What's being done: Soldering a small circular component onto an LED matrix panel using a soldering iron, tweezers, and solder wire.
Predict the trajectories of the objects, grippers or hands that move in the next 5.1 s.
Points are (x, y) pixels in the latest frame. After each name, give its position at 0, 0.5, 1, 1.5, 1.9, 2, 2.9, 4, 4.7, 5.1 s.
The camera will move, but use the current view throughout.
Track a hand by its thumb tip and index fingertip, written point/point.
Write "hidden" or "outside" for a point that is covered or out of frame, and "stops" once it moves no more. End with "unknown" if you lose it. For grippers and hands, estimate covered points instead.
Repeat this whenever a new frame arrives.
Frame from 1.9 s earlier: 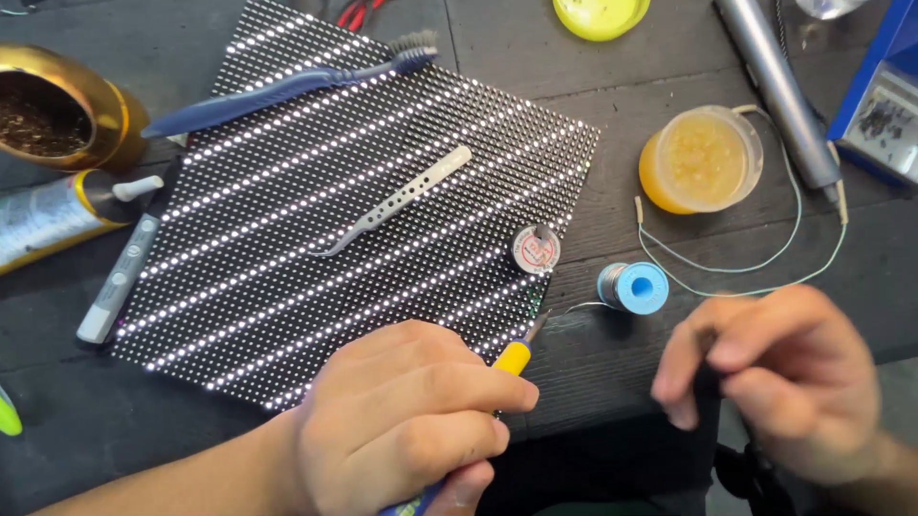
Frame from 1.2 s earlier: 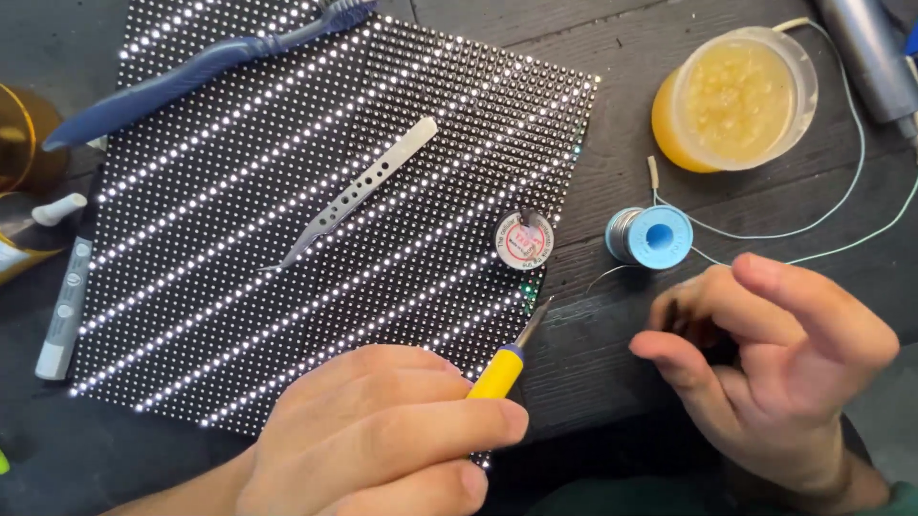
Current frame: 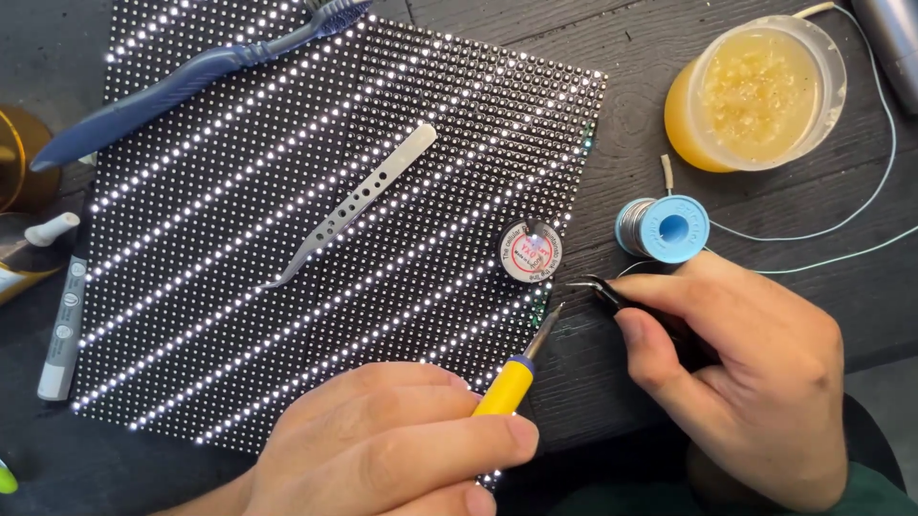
yellow and blue soldering iron: (505, 391) (503, 392) (513, 394) (512, 394) (516, 398) stops
black curved tweezers: (631, 307) (622, 309) (633, 319) (635, 321) stops
left hand: (490, 471)/(512, 432) (490, 477)/(512, 430) (488, 490)/(521, 430) (486, 477)/(517, 430) (475, 483)/(518, 445) (470, 489)/(517, 446) (474, 486)/(524, 441) (481, 490)/(518, 449) stops
right hand: (628, 313)/(619, 292) (625, 314)/(616, 306) (639, 325)/(621, 316) (645, 330)/(623, 318) stops

